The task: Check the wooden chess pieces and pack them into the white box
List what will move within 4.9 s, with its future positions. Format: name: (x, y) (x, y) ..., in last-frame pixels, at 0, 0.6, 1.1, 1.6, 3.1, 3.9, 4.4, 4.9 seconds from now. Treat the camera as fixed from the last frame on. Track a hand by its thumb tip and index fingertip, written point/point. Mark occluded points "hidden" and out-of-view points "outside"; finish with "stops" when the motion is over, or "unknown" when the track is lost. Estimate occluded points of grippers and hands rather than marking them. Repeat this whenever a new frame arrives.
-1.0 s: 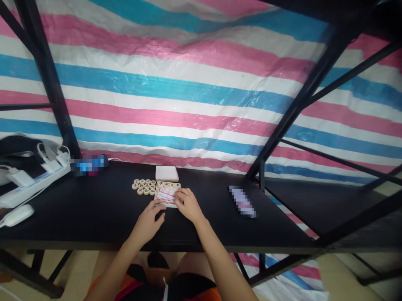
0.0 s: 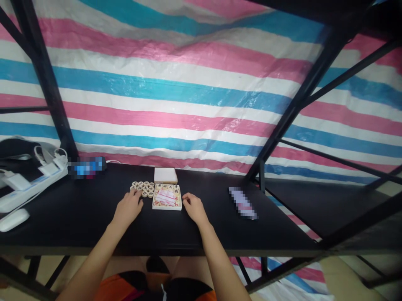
round wooden chess piece: (139, 193) (161, 219) (163, 221) (163, 218) (163, 217) (162, 219) (162, 218) (168, 207)
left hand: (140, 199)/(143, 193) (159, 221)/(164, 221) (159, 224)/(163, 219) (160, 220)/(163, 220) (160, 220)/(165, 214) (158, 221)/(164, 219) (159, 218)/(163, 214) (156, 215)/(159, 211)
right hand: (186, 199)/(181, 200) (167, 218)/(163, 217) (165, 224)/(162, 212) (164, 224)/(162, 215) (166, 220)/(162, 214) (168, 223)/(164, 220) (166, 222)/(163, 216) (170, 210)/(169, 205)

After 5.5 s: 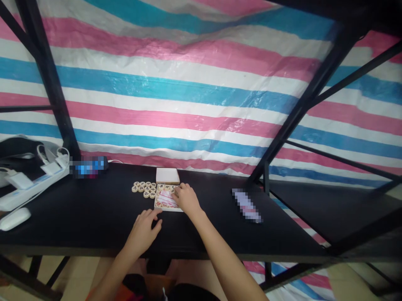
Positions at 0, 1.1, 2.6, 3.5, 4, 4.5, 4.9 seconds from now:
round wooden chess piece: (146, 194) (148, 195) (168, 219) stops
left hand: (158, 221)/(163, 213) (145, 201)/(147, 194) (166, 221)/(169, 217) stops
right hand: (174, 194)/(176, 193) (189, 211)/(182, 208) (170, 219)/(165, 215) (171, 219)/(165, 218) (171, 221)/(168, 220) stops

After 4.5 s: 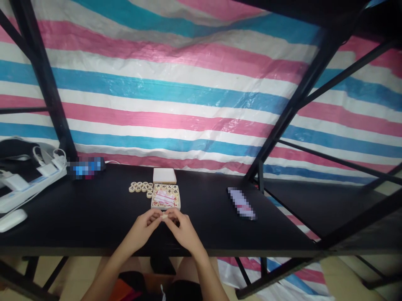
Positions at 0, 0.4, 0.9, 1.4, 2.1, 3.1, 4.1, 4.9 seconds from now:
round wooden chess piece: (164, 216) (164, 217) (162, 215) (163, 218) (163, 221) (161, 208) (159, 189) (163, 188)
left hand: (163, 218)/(164, 218) (161, 220)/(164, 218) (161, 218)/(162, 210) (160, 221)/(163, 218) (159, 223)/(162, 222) (161, 210)/(163, 205) (157, 190)/(158, 188) (135, 194)/(138, 192)
right hand: (166, 219)/(163, 216) (167, 219)/(165, 218) (165, 221)/(163, 219) (165, 222)/(164, 221) (166, 222)/(164, 220) (165, 222)/(165, 210) (174, 212)/(172, 205) (177, 210)/(174, 206)

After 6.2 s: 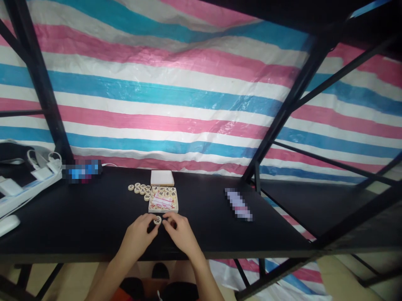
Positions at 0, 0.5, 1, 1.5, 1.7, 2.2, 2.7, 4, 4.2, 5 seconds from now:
left hand: (155, 224)/(158, 221) (158, 223)/(161, 213) (159, 224)/(166, 217) (160, 222)/(163, 220) (159, 222)/(163, 219) (160, 226)/(163, 217) (160, 222)/(163, 216) (159, 219)/(163, 217) (160, 220)/(163, 227) (158, 221)/(163, 214)
right hand: (167, 219)/(163, 218) (164, 220)/(161, 218) (163, 221)/(165, 226) (163, 224)/(160, 223) (164, 223)/(161, 222) (165, 220)/(160, 217) (165, 222)/(161, 216) (162, 223)/(159, 220) (164, 219)/(161, 227) (165, 223)/(161, 214)

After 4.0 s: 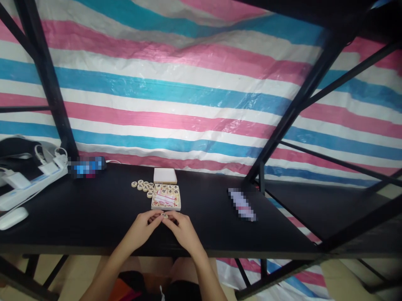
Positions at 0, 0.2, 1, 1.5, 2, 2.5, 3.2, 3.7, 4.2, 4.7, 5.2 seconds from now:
round wooden chess piece: (165, 216) (165, 222) (165, 216) (157, 191) stops
round wooden chess piece: (150, 195) (150, 195) (150, 195) (150, 195) (150, 195) (156, 219) (165, 216) stops
left hand: (162, 217)/(166, 215) (163, 217)/(166, 224) (161, 219)/(166, 212) (157, 193)/(160, 195) (145, 198)/(151, 197) (155, 221)/(159, 220) (164, 218)/(166, 214) (165, 216)/(165, 220) (164, 214)/(166, 221) (165, 218)/(166, 216) (164, 219)/(165, 210)
right hand: (165, 220)/(162, 218) (167, 217)/(164, 225) (168, 221)/(164, 212) (171, 217)/(168, 208) (171, 217)/(168, 208) (167, 219)/(164, 213) (167, 219)/(164, 213) (169, 219)/(165, 213) (169, 217)/(164, 211) (170, 218)/(166, 215) (168, 219)/(165, 211)

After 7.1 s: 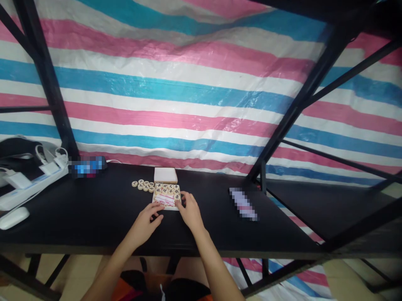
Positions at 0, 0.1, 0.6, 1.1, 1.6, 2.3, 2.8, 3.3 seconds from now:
round wooden chess piece: (134, 184) (134, 184) (134, 184) (134, 184) (159, 217) (165, 218) stops
left hand: (161, 215)/(165, 210) (161, 215)/(165, 210) (160, 214)/(164, 209) (134, 187)/(136, 181) (156, 219)/(161, 210) (164, 220)/(167, 216) (163, 219)/(166, 214) (164, 220)/(168, 216)
right hand: (178, 200)/(178, 196) (178, 201)/(177, 198) (179, 203)/(178, 200) (171, 218)/(167, 219) (166, 220)/(163, 216) (170, 218)/(165, 215) stops

